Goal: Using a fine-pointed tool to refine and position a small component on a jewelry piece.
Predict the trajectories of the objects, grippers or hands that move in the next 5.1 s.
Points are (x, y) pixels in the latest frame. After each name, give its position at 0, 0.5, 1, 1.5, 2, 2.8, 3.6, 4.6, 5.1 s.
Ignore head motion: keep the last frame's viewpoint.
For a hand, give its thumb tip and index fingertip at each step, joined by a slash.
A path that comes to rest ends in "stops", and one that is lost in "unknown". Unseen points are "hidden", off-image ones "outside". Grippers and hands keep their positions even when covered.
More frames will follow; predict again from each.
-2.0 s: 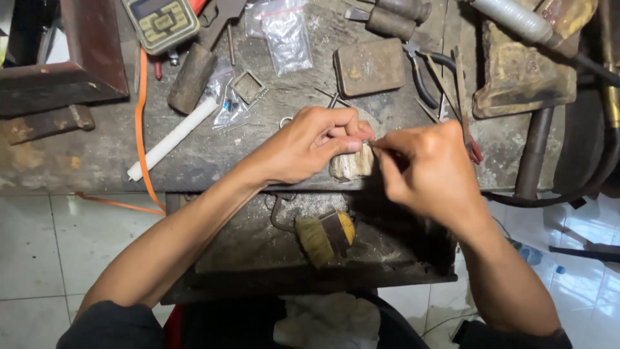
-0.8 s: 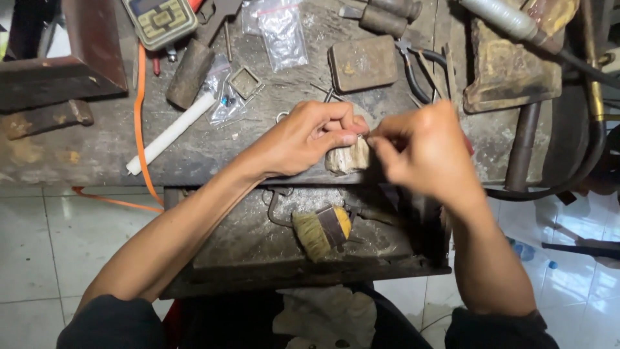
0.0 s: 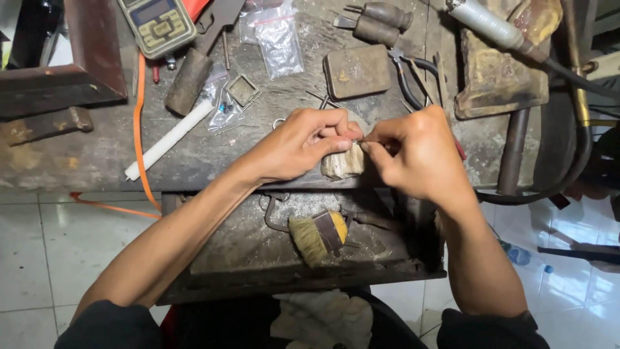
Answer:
right hand: (372, 148)/(378, 156) (369, 150)/(378, 156) (373, 150)/(370, 154) (376, 149)/(365, 141) (371, 151)/(359, 146) (370, 150)/(359, 147) (369, 149)/(372, 155) (371, 155)/(374, 162) (369, 150)/(371, 160)

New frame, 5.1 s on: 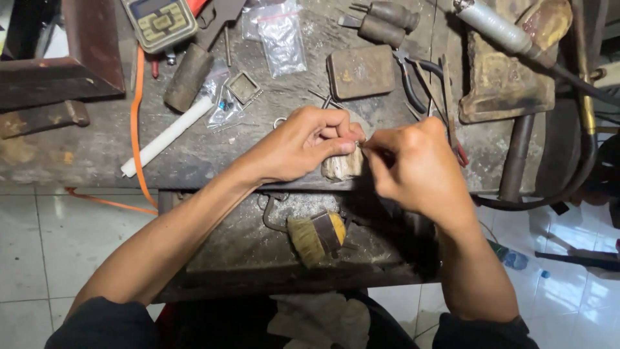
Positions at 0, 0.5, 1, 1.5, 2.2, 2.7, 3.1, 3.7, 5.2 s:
right hand: (372, 154)/(374, 165) (371, 155)/(373, 163) (371, 157)/(374, 166) (384, 160)/(375, 155) (370, 153)/(359, 148) (370, 153)/(359, 150) (372, 153)/(366, 153) (369, 159)/(369, 162) (370, 157)/(372, 162)

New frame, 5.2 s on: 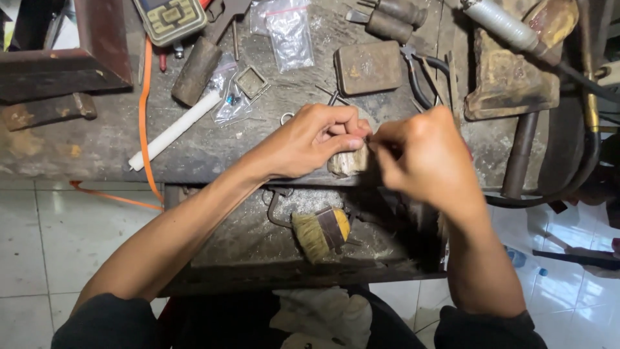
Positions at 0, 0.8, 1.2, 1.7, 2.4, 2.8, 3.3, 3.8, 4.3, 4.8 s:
fine-pointed tool with wooden handle: hidden (393, 157) (381, 149) (378, 146) (375, 145) (373, 144) (373, 144) hidden hidden hidden
right hand: (377, 152)/(380, 158) (387, 159)/(378, 151) (381, 150)/(369, 145) (382, 150)/(370, 144) (383, 152)/(370, 146) (380, 152)/(376, 156) (380, 154)/(382, 160) (381, 159)/(381, 164) (377, 157)/(381, 166) (383, 158)/(384, 165)

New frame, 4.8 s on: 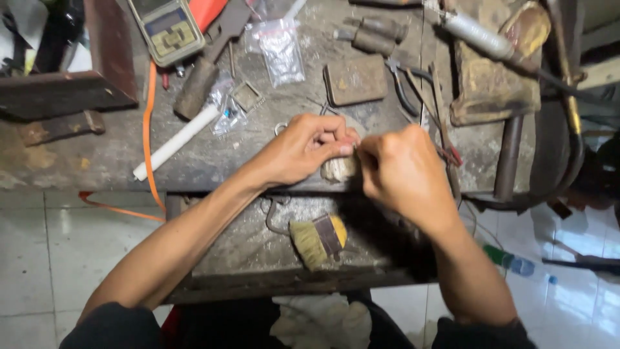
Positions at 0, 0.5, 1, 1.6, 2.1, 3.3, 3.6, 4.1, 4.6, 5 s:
fine-pointed tool with wooden handle: hidden (368, 156) (364, 151) (361, 151) (359, 148) hidden hidden (369, 151) (386, 160) (384, 160)
right hand: (372, 161)/(373, 168) (372, 164)/(360, 155) (367, 154)/(355, 150) (365, 154)/(356, 150) (366, 153)/(363, 159) (367, 155)/(374, 165) (364, 163)/(371, 167) (377, 155)/(368, 153) (374, 152)/(367, 147) (373, 151)/(366, 144)

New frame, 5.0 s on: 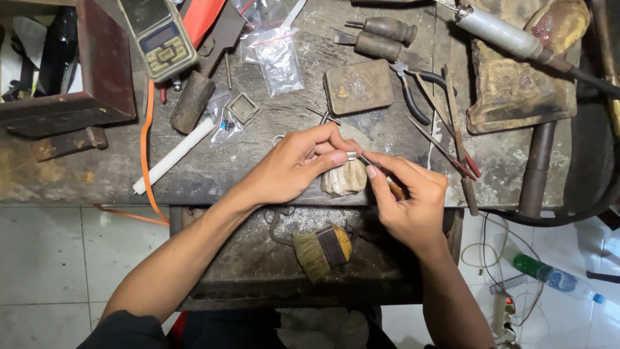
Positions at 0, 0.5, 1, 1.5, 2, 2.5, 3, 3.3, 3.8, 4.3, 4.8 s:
left hand: (345, 155)/(349, 158) (346, 155)/(347, 157) (343, 159)/(349, 151) (343, 159)/(351, 138) (345, 158)/(360, 138) (344, 159)/(354, 144) (344, 153)/(351, 141) (340, 151)/(350, 138) (340, 150)/(347, 142) (343, 150)/(343, 147) (345, 156)/(344, 151)
right hand: (372, 166)/(364, 159) (371, 166)/(361, 162) (367, 167)/(357, 162) (365, 166)/(355, 162) (365, 165)/(354, 162) (364, 161)/(353, 156) stops

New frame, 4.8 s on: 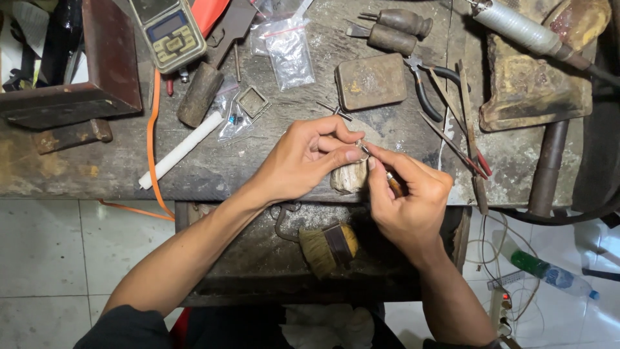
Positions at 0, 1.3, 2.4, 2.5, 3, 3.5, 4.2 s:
small silver ring: (361, 149) (361, 155) (363, 161) (365, 161) (360, 162) stops
fine-pointed tool with wooden handle: (388, 175) (389, 182) (381, 172) (378, 170) (372, 166) (375, 170) (369, 164)
left hand: (358, 153)/(356, 147) (359, 163)/(370, 145) (361, 162)/(358, 165) (361, 162)/(358, 164) stops
right hand: (377, 159)/(367, 152) (378, 168)/(369, 160) (375, 171)/(375, 175) (376, 169)/(378, 176) (378, 172)/(373, 178) (373, 168)/(367, 173) (373, 165)/(378, 175)

